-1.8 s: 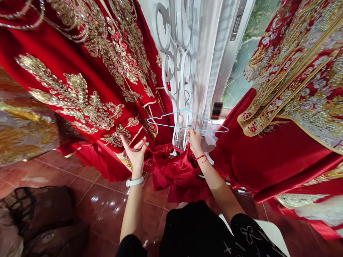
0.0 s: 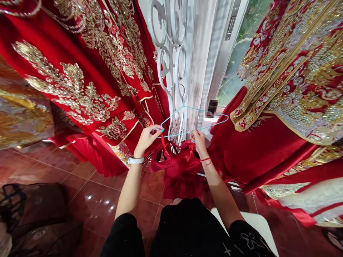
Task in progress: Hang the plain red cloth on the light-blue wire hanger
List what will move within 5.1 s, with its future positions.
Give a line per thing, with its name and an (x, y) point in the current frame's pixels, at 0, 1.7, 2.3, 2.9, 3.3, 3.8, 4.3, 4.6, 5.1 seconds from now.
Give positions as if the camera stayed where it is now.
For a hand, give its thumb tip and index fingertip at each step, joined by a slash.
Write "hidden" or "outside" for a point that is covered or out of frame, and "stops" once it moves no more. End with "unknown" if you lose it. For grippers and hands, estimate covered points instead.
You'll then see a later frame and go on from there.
plain red cloth garment with straps: (181, 166) (187, 163) (180, 167) (175, 171) (178, 169) (174, 168) (176, 168) (177, 168) (181, 165)
left hand: (163, 131)/(163, 130) (160, 130)/(158, 132) (158, 134)/(152, 122) (146, 156)/(144, 156) (146, 147)/(148, 152) (140, 147)/(141, 141) (155, 130)/(154, 131) (155, 132)/(154, 131) (157, 129)/(153, 133)
right hand: (191, 130)/(191, 135) (207, 116)/(211, 117) (187, 143)/(179, 132) (184, 146)/(178, 133) (184, 147)/(178, 134) (184, 147)/(178, 134) (182, 147)/(176, 135) (183, 147)/(177, 135) (205, 141)/(205, 137)

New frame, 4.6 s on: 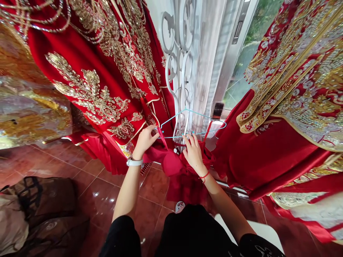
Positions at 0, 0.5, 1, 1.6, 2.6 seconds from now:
plain red cloth garment with straps: (181, 169) (185, 166) (188, 164) (191, 159) (188, 161)
right hand: (187, 148)/(182, 136) (210, 144)/(210, 139) (225, 139)/(225, 140) (225, 114)/(223, 111) (214, 136)/(212, 128)

